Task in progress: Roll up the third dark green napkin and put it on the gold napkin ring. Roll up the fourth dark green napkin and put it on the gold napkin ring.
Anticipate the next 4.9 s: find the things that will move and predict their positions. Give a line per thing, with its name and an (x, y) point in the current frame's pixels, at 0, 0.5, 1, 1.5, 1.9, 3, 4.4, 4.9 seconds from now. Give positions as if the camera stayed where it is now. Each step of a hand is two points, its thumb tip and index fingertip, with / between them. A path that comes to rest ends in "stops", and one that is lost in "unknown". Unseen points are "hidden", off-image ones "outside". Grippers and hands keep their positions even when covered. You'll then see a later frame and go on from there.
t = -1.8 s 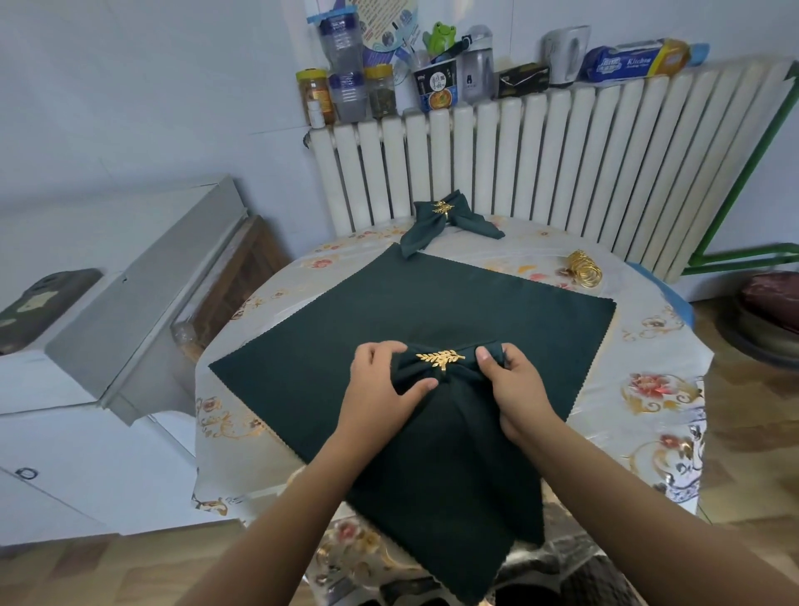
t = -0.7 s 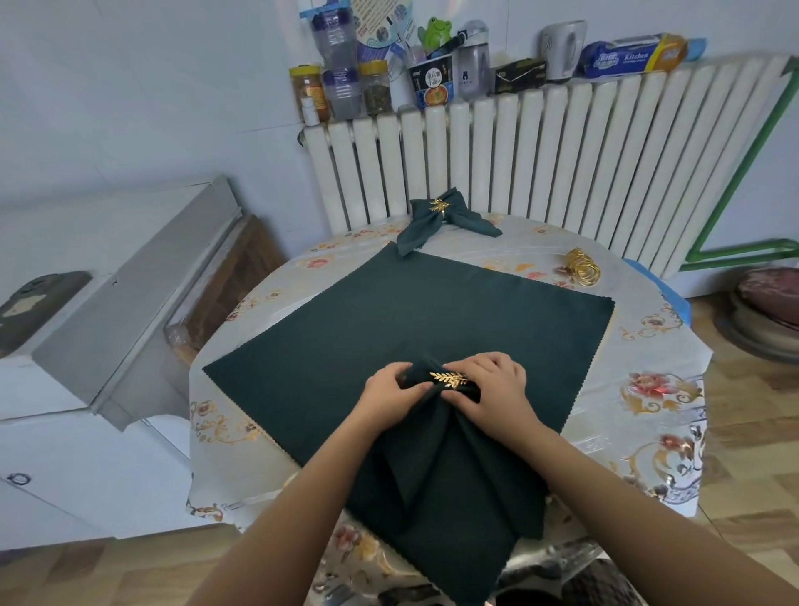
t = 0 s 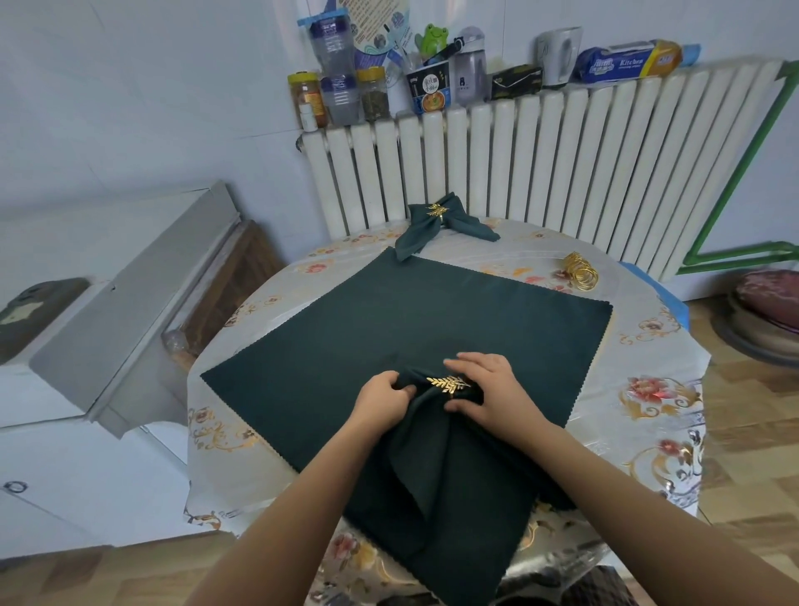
dark green cloth napkin: (439, 412) (448, 342) (438, 249) (439, 223) (440, 233) stops
gold leaf napkin ring: (448, 385) (448, 319) (441, 235) (444, 210) (444, 219) stops
dark green cloth napkin: (418, 350) (418, 350) (418, 350) (418, 350) (418, 350) (418, 350) (430, 416) (426, 412)
left hand: (411, 384)/(411, 391) (409, 323)/(400, 323) (412, 239)/(406, 236) (431, 224)/(420, 212) (429, 235)/(413, 215) (417, 398)/(404, 373) (400, 424)/(379, 444) (392, 371)/(393, 362)
right hand: (445, 399)/(446, 355) (481, 312)/(486, 310) (470, 234)/(471, 227) (456, 219)/(467, 202) (457, 231)/(471, 209) (447, 400)/(441, 360) (471, 408)/(489, 417) (444, 370)/(447, 352)

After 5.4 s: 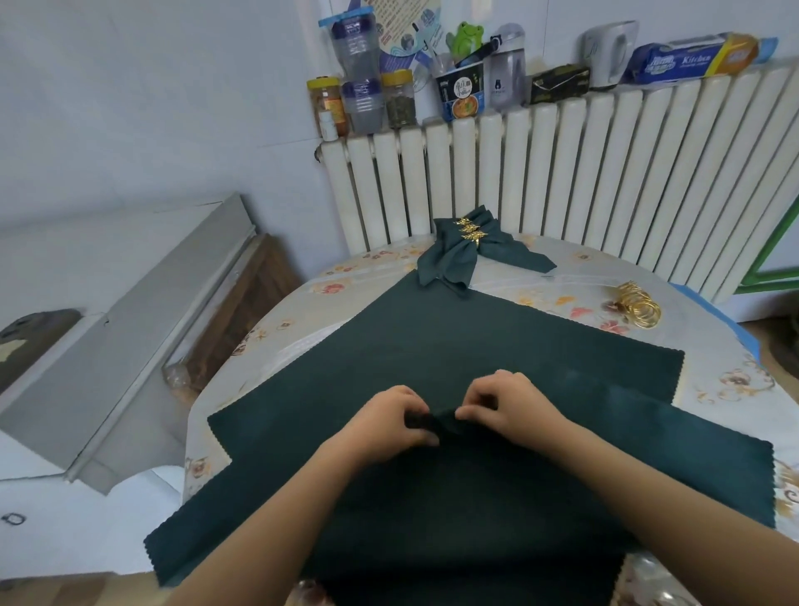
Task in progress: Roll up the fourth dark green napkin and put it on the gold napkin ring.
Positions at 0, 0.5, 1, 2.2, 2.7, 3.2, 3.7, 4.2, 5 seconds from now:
dark green cloth napkin: (452, 475) (450, 439) (443, 437) (440, 449) (439, 449) (438, 456) (438, 456) (437, 440) (437, 436)
left hand: (439, 432)/(432, 417) (418, 334)/(407, 335) (405, 329)/(398, 326) (400, 329)/(409, 332) (421, 337)/(411, 325) (407, 343)/(419, 339) (420, 353)/(410, 360) (420, 358)/(409, 334) (411, 377)/(409, 384)
right hand: (452, 403)/(464, 409) (457, 328)/(462, 326) (436, 315)/(443, 308) (437, 321)/(429, 325) (419, 333)/(424, 321) (439, 355)/(436, 351) (427, 349)/(434, 351) (428, 351)/(436, 335) (444, 373)/(456, 384)

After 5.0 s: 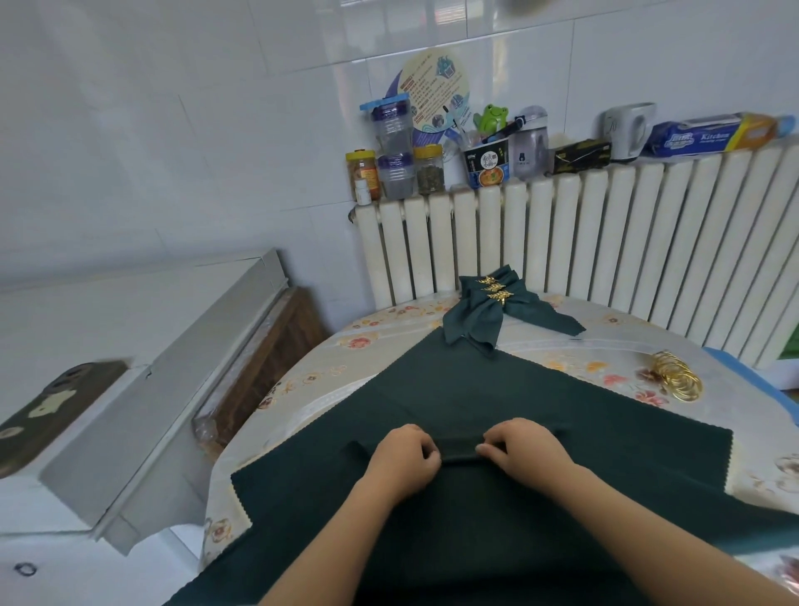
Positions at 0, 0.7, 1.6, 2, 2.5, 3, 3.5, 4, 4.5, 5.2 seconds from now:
dark green cloth napkin: (459, 506) (460, 505) (469, 509) (471, 522) (471, 513) (477, 544) (492, 561) (463, 556) (444, 559) (452, 560)
left hand: (439, 447)/(436, 454) (445, 455)/(429, 422) (429, 475)/(437, 465) (448, 483)/(437, 497) (446, 487)/(433, 455) (442, 515)/(440, 506) (466, 544)/(455, 493) (416, 553)/(422, 504) (393, 570)/(378, 530) (391, 582)/(376, 584)
right hand: (473, 444)/(486, 457) (476, 446)/(475, 417) (493, 457)/(488, 450) (488, 483)/(509, 492) (489, 479)/(490, 446) (500, 506)/(510, 496) (517, 554)/(521, 554) (443, 560)/(442, 532) (406, 583)/(402, 556) (398, 585)/(398, 539)

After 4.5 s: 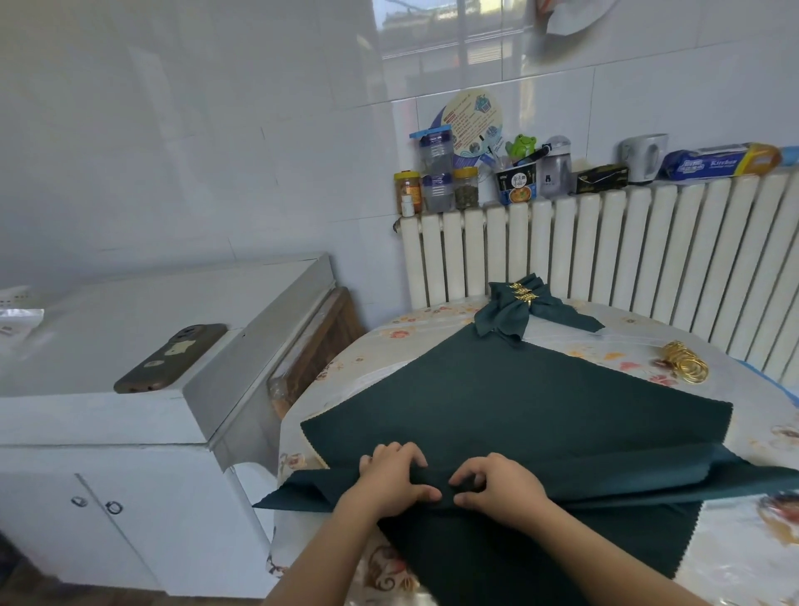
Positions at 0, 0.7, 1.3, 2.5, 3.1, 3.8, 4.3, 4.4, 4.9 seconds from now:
dark green cloth napkin: (481, 481) (488, 478) (488, 491) (515, 492) (533, 496) (523, 505) (508, 512) stops
left hand: (439, 487)/(425, 462) (439, 489)/(428, 489) (450, 494)/(455, 478) (492, 498)/(500, 469) (494, 500)/(498, 469) (488, 485)/(494, 466) (498, 462)/(489, 487) (501, 469)/(489, 486) (488, 494)/(476, 483)
right hand: (450, 493)/(446, 476) (443, 496)/(442, 467) (471, 497)/(497, 508) (511, 499)/(506, 453) (542, 478)/(576, 458) (515, 470)/(520, 468) (507, 505)/(504, 489) (502, 503)/(497, 492) (530, 480)/(513, 464)

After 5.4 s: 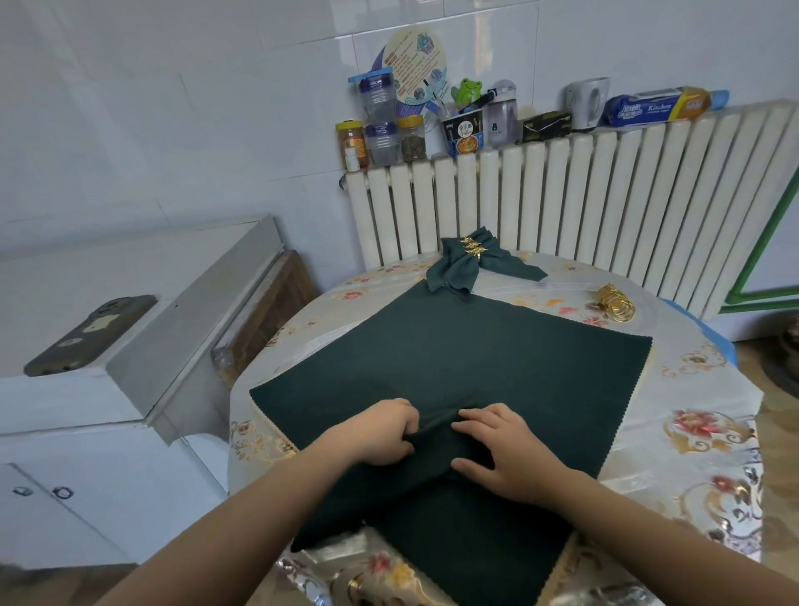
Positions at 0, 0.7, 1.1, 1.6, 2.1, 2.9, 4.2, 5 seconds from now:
dark green cloth napkin: (433, 450) (452, 446) (449, 434) (454, 431) (453, 430) (508, 366) (522, 320) (498, 342)
gold leaf napkin ring: hidden hidden hidden hidden hidden hidden (616, 315) (599, 345)
left hand: (411, 446)/(403, 437) (440, 449)/(450, 404) (428, 428)/(446, 396) (446, 422)/(451, 395) (459, 438)/(450, 400) (488, 363)/(491, 347) (499, 321)/(500, 306) (463, 348)/(464, 327)
right hand: (448, 460)/(445, 416) (467, 453)/(457, 435) (466, 425)/(457, 424) (459, 442)/(456, 424) (461, 428)/(455, 426) (547, 342)/(542, 334) (596, 313)/(608, 301) (583, 365)/(592, 342)

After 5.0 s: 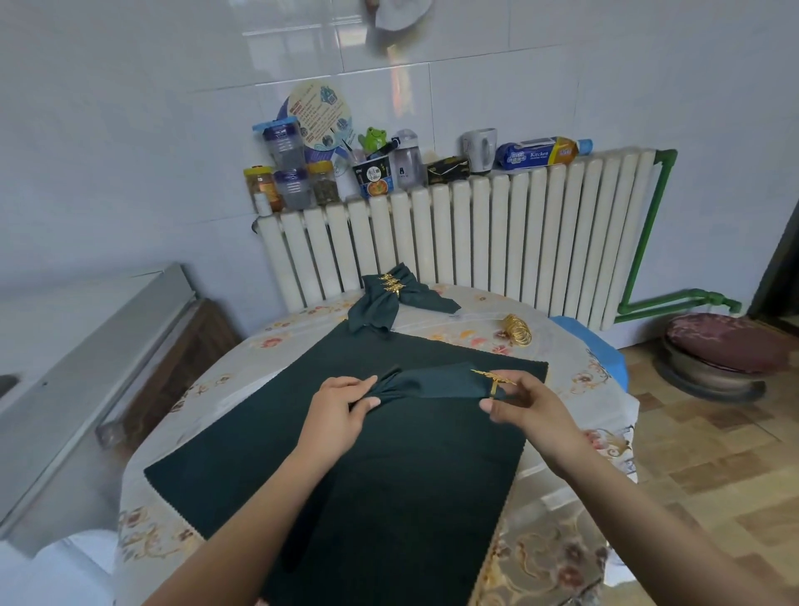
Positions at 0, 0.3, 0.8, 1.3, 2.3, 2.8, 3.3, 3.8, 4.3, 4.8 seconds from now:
dark green cloth napkin: (406, 385) (410, 405) (410, 417) (412, 442) (417, 489) (421, 491) (422, 490) (407, 490) (380, 492) (373, 502)
gold leaf napkin ring: (492, 381) (483, 386) (438, 413) (435, 431) (436, 479) (428, 478) (415, 480) (390, 481) (382, 478) (376, 481)
left hand: (372, 395)/(372, 373) (381, 412)/(386, 388) (389, 417)/(394, 391) (400, 442)/(407, 420) (402, 490)/(427, 465) (429, 514)/(425, 468) (426, 505)/(423, 472) (394, 510)/(382, 451) (376, 498)/(359, 472) (372, 529)/(365, 534)
right hand: (479, 402)/(486, 378) (470, 411)/(474, 371) (431, 443)/(427, 409) (426, 462)/(416, 417) (428, 509)/(430, 472) (423, 513)/(415, 464) (433, 504)/(434, 479) (427, 503)/(425, 465) (379, 490)/(375, 455) (384, 491)/(376, 458)

